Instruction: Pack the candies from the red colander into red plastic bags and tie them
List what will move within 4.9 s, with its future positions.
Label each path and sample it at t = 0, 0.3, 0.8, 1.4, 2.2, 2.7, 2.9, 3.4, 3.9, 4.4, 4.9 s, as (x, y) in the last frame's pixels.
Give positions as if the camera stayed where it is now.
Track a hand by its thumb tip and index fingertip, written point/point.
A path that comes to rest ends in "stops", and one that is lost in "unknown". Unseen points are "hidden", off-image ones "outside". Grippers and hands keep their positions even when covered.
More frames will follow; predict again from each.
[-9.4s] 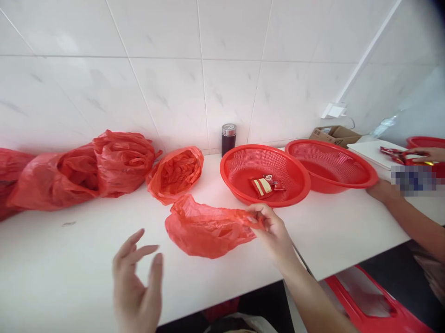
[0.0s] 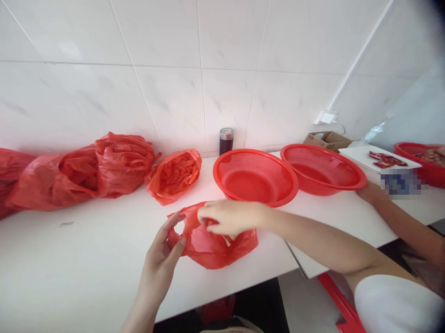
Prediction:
red plastic bag: (212, 242) (208, 242) (206, 243) (194, 244) (207, 247) (186, 253) (171, 250) (197, 249) (195, 236) (206, 252) (209, 251)
bunch of red and cream wrapped candies: (226, 239) (221, 225) (201, 236) hidden hidden hidden hidden hidden hidden hidden hidden
small red wrapped candy: (206, 223) (199, 245) hidden hidden hidden hidden hidden hidden hidden hidden hidden
left hand: (185, 234)/(181, 215) (177, 241)/(173, 221) (170, 243)/(163, 219) (90, 222)/(99, 233) (199, 208)/(206, 188) (187, 185)/(185, 206) (184, 203)/(185, 215) (178, 201)/(187, 196) (136, 263)/(136, 278) (190, 222)/(196, 207) (187, 226)/(194, 217)
right hand: (213, 225)/(209, 226) (223, 240)/(217, 223) (208, 239)/(204, 231) (261, 181)/(244, 185) (212, 170)/(186, 178) (202, 194)/(198, 194) (196, 215)/(190, 216) (189, 200)/(184, 210) (246, 203)/(242, 215) (218, 217)/(214, 223) (221, 216)/(217, 223)

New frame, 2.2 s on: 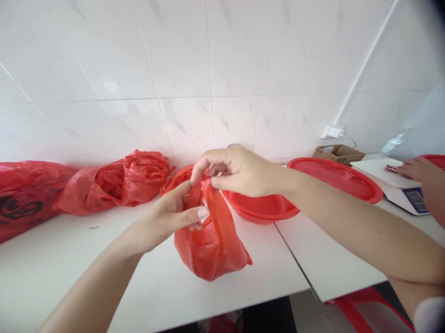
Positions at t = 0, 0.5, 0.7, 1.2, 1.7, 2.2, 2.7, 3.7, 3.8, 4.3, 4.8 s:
red plastic bag: (210, 236) (190, 247) (179, 239) (203, 245) (202, 237) (210, 259) (213, 256) (205, 252) (204, 257) (219, 262) (107, 251)
left hand: (206, 211)/(212, 196) (197, 193)/(195, 211) (194, 208)/(195, 218) (189, 207)/(197, 203) (152, 260)/(151, 275) (198, 230)/(204, 216) (195, 234)/(202, 226) (171, 247)/(176, 252) (165, 254)/(168, 264) (213, 245)/(216, 241) (110, 238)/(111, 243)
right hand: (216, 181)/(196, 185) (208, 201)/(206, 201) (203, 216)/(199, 216) (198, 206)/(194, 215) (249, 212)/(246, 224) (224, 227)/(221, 233) (227, 225)/(223, 233) (240, 227)/(236, 230) (241, 227)/(239, 232) (244, 226)/(244, 234) (239, 232)/(241, 238)

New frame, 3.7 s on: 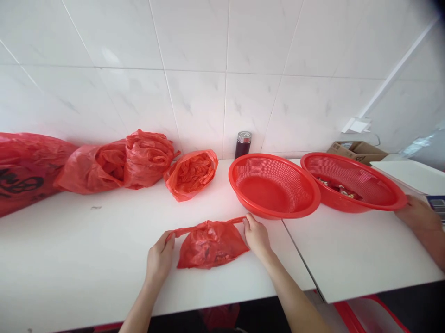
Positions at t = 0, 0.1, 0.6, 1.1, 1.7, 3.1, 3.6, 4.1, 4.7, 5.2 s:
red plastic bag: (211, 245) (210, 251) (227, 259) (105, 241) outside outside stops
red plastic bag: hidden hidden hidden hidden hidden hidden hidden hidden (210, 209) (218, 215)
red bag stuffed with spare bags: (192, 174) (192, 174) (192, 174) (192, 174) (192, 174) (192, 174) (192, 174) (189, 176) (186, 194) (202, 172)
left hand: (174, 235)/(179, 240) (167, 242)/(170, 252) (217, 237)/(221, 233) (110, 225)/(111, 229) (4, 241)/outside unknown
right hand: (246, 220)/(242, 223) (248, 221)/(245, 225) (252, 221)/(251, 228) (245, 227)/(246, 232) (243, 227)/(244, 231) (243, 226)/(245, 232) (226, 217)/(228, 223) (200, 180)/(202, 178) (217, 214)/(217, 216) (234, 245)/(227, 239)

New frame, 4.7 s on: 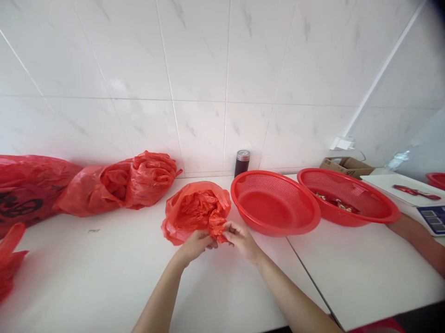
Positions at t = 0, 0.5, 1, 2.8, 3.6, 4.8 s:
red plastic bag: (217, 227) (224, 233) (232, 257) (292, 286) (309, 308) (223, 290)
red bag stuffed with spare bags: (195, 212) (207, 189) (216, 196) stops
red plastic colander: (347, 197) (347, 197) (347, 197) (355, 192) (258, 202) (272, 207)
left hand: (212, 235)/(214, 240) (207, 209)/(203, 202) (241, 279)/(230, 250) (246, 225)/(239, 217) (265, 262)/(270, 264) unknown
right hand: (224, 232)/(224, 234) (243, 265)/(235, 259) (244, 284)/(244, 280) (359, 209)/(368, 211) (320, 236)/(321, 226) (278, 258)/(259, 248)

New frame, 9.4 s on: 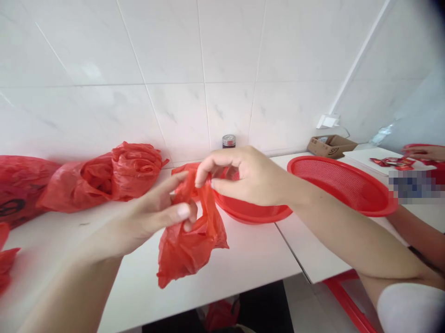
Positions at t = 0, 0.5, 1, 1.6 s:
red plastic bag: (191, 240) (186, 243) (187, 236) (172, 279)
left hand: (189, 206)/(202, 189) (185, 182)/(183, 203) (174, 219)/(183, 222) (149, 256)/(148, 275)
right hand: (217, 182)/(199, 190) (196, 191)/(192, 189) (189, 196)/(177, 196) (222, 234)/(229, 246)

